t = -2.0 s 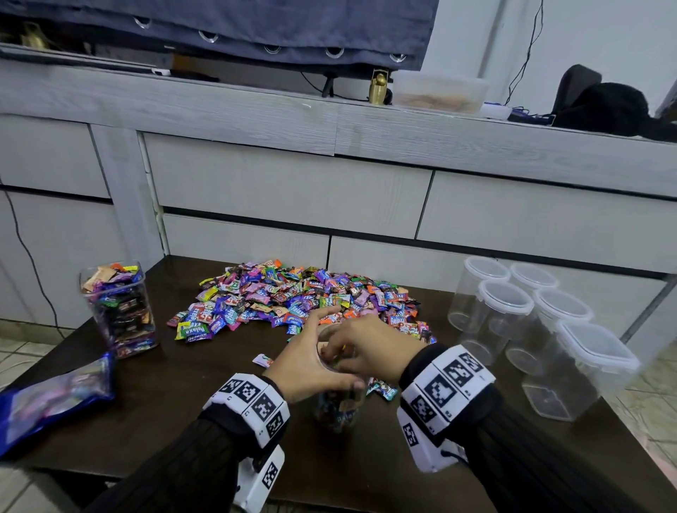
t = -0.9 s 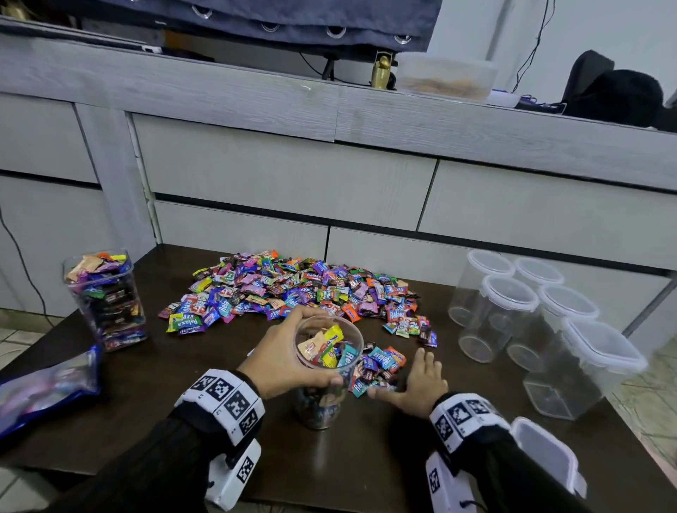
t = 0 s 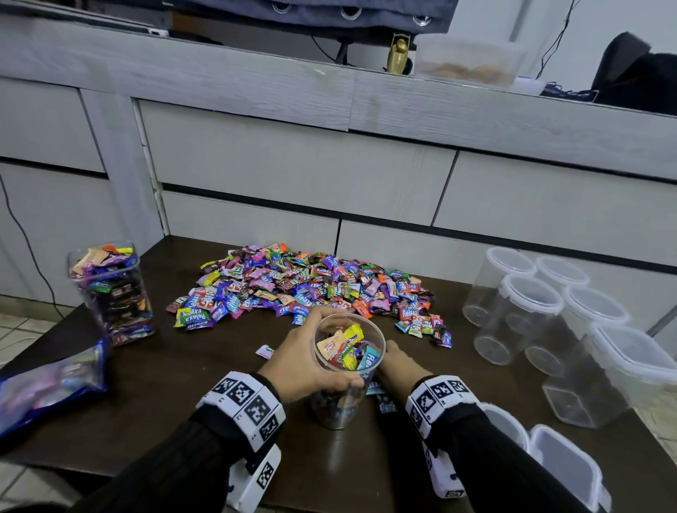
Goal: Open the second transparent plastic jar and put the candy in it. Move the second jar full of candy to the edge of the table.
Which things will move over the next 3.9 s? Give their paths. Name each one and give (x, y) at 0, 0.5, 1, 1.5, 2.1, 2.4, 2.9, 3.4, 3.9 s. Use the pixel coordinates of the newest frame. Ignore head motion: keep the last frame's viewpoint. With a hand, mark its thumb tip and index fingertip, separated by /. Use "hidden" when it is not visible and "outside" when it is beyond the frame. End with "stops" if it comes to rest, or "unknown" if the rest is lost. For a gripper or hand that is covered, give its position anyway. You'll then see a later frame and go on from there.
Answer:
round clear plastic jar: (344, 373) (359, 382) (358, 388) (358, 391) (360, 388) (358, 391) (360, 384) (300, 391) (142, 352)
handful of wrapped candies: (379, 379) (385, 289) (368, 342) (367, 339) (358, 350) (357, 360) (364, 354) hidden hidden
left hand: (360, 383)/(348, 317) (378, 387)/(362, 321) (381, 389)/(365, 320) (382, 388)/(366, 317) (382, 391)/(370, 322) (382, 389)/(367, 322) (376, 393)/(364, 315) (313, 386)/(331, 316) (176, 338)/(163, 273)
right hand: (367, 370)/(363, 353) (375, 293)/(373, 283) (370, 354)/(335, 327) (361, 345)/(348, 325) (372, 357)/(359, 335) (363, 348)/(340, 342) (387, 333)/(372, 333) (380, 408)/(395, 372) (386, 414)/(396, 376)

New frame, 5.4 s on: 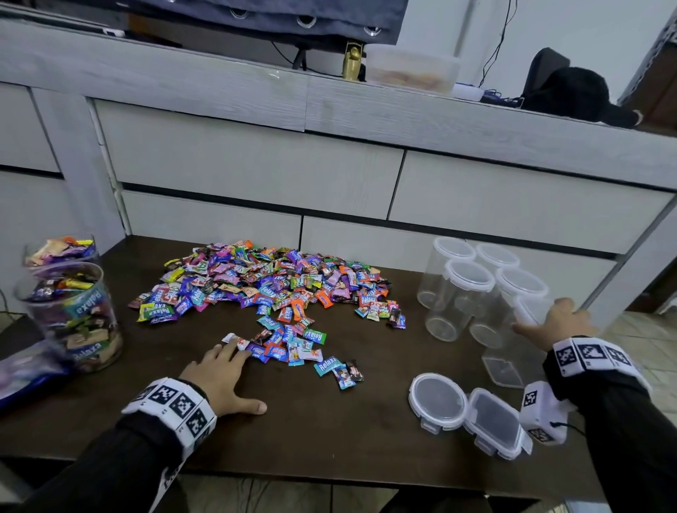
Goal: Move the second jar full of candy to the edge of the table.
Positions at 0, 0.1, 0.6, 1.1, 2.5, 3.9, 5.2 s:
rectangular clear plastic jar: (523, 349) (521, 349) (378, 347) (293, 379) (300, 378) stops
rectangular clip-on plastic lid: (540, 312) (538, 311) (383, 304) (293, 342) (304, 340) stops
left hand: (267, 405)/(248, 346) (267, 405)/(248, 346) (267, 405)/(248, 348) (268, 423)/(281, 328) (310, 390)/(311, 336) (307, 390)/(313, 332) (318, 380)/(309, 332)
right hand: (510, 327)/(563, 316) (513, 324)/(566, 313) (372, 334)/(389, 280) (296, 382)/(285, 314) (306, 308)/(332, 353) (318, 308)/(338, 351) (318, 319)/(340, 355)

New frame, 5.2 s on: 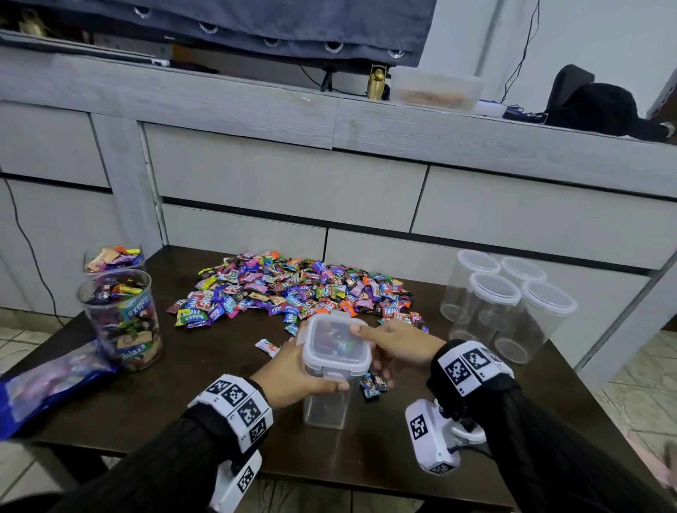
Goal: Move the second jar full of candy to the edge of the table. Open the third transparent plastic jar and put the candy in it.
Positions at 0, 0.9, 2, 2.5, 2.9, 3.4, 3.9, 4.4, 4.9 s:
rectangular clip-on plastic lid: (336, 344) (336, 338) hidden (535, 422) stops
handful of wrapped candies: hidden hidden hidden hidden hidden hidden hidden (299, 310) (305, 272)
handful of wrapped candies: hidden hidden hidden hidden hidden hidden hidden (355, 311) (374, 323)
left hand: (347, 386)/(337, 340) (354, 384)/(351, 333) (297, 334)/(292, 320) (321, 361)/(308, 334) (259, 292)/(210, 287) (305, 309)/(276, 277) (301, 315)/(314, 289) (313, 318)/(299, 302) (324, 275)/(315, 271)
right hand: (347, 327)/(368, 363) (320, 367)/(324, 303) (437, 383)/(450, 348) (353, 356)/(354, 347) (365, 341)/(409, 299) (320, 322)/(336, 283) (329, 319)/(329, 291) (347, 313)/(354, 303) (360, 328)/(374, 323)

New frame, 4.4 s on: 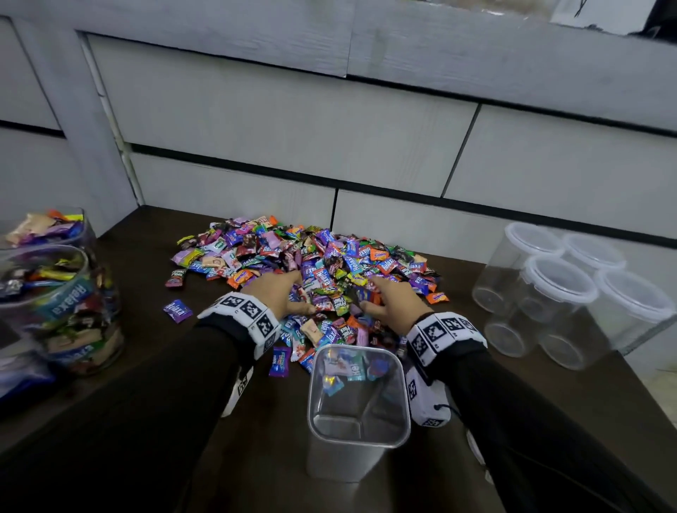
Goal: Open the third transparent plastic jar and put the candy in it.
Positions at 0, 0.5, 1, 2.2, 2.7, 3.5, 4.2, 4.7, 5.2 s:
rectangular clear plastic jar: (354, 415) (354, 415) (354, 415) (354, 415) (354, 415) (354, 415) (353, 394) stops
handful of wrapped candies: (298, 295) (304, 256) (382, 320) (395, 335) (369, 371) (350, 436) hidden hidden hidden
handful of wrapped candies: (369, 298) (394, 318) (420, 303) (436, 302) (436, 297) (439, 296) (366, 317) (350, 342) (355, 355)
left hand: (316, 307)/(299, 284) (330, 259)/(318, 253) (416, 327)/(409, 314) (415, 343)/(415, 328) (393, 358)/(386, 351) (395, 365)/(405, 351) (372, 413)/(347, 297) (371, 408)/(354, 306) (378, 410)/(364, 334)
right hand: (359, 301)/(367, 287) (375, 324)/(394, 320) (396, 310)/(414, 313) (415, 303)/(428, 307) (412, 298)/(429, 299) (415, 295)/(430, 295) (341, 333)/(364, 331) (341, 373)/(355, 333) (322, 307)/(335, 312)

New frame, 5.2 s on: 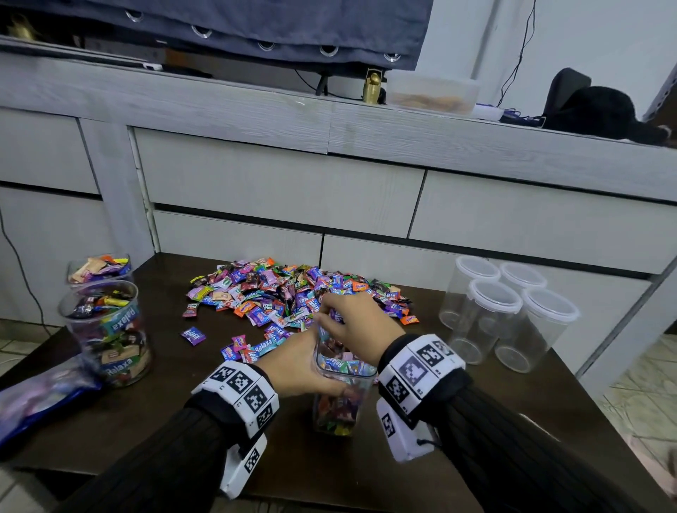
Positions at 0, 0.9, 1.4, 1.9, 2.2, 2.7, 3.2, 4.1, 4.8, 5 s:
handful of wrapped candies: hidden hidden hidden hidden hidden (307, 335) (302, 288) (349, 321) (357, 366) (359, 363)
handful of wrapped candies: hidden hidden hidden hidden hidden (355, 336) (385, 317) (397, 320) stops
left hand: (356, 388)/(345, 336) (331, 390)/(341, 332) (254, 350)/(213, 312) (323, 380)/(308, 325) (319, 364)/(316, 329) (315, 339)/(307, 320) (314, 285)/(299, 277) (366, 317)/(351, 306) (360, 369)/(342, 349) (365, 365)/(350, 345)
right hand: (313, 314)/(323, 319) (394, 299)/(391, 293) (362, 372)/(392, 320) (315, 372)/(325, 328) (323, 356)/(326, 330) (345, 349)/(347, 333) (369, 322)/(370, 318) (377, 323)/(380, 315) stops

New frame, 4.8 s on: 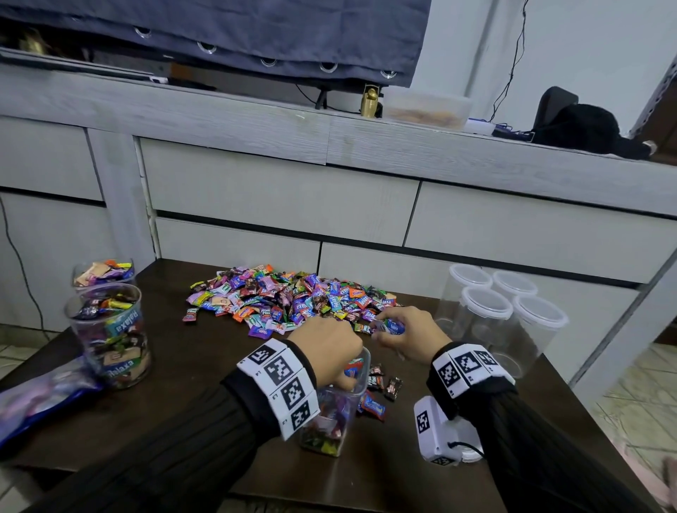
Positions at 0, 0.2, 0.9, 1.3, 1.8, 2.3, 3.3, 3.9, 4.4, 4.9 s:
rectangular clear plastic jar: (333, 408) (333, 408) (333, 408) (333, 408) (338, 395) stops
handful of wrapped candies: (352, 368) (355, 365) (358, 368) (343, 387) hidden hidden hidden hidden hidden hidden
handful of wrapped candies: (389, 326) (389, 326) (389, 325) (394, 313) (352, 326) (339, 357) hidden hidden hidden hidden
left hand: (355, 371)/(338, 352) (360, 367)/(346, 348) (374, 376)/(369, 360) (371, 350)/(372, 344) (353, 402)/(337, 329) (351, 401)/(339, 347) (293, 397)/(264, 346) (315, 373)/(307, 324) (317, 351)/(310, 324) (323, 327)/(310, 323)
right hand: (370, 333)/(372, 324) (371, 332)/(373, 321) (368, 333)/(370, 324) (372, 317)/(374, 310) (328, 329)/(328, 318) (325, 356)/(330, 354) (349, 408)/(379, 359) (318, 372)/(331, 319) (314, 352)/(320, 326) (338, 339)/(342, 333)

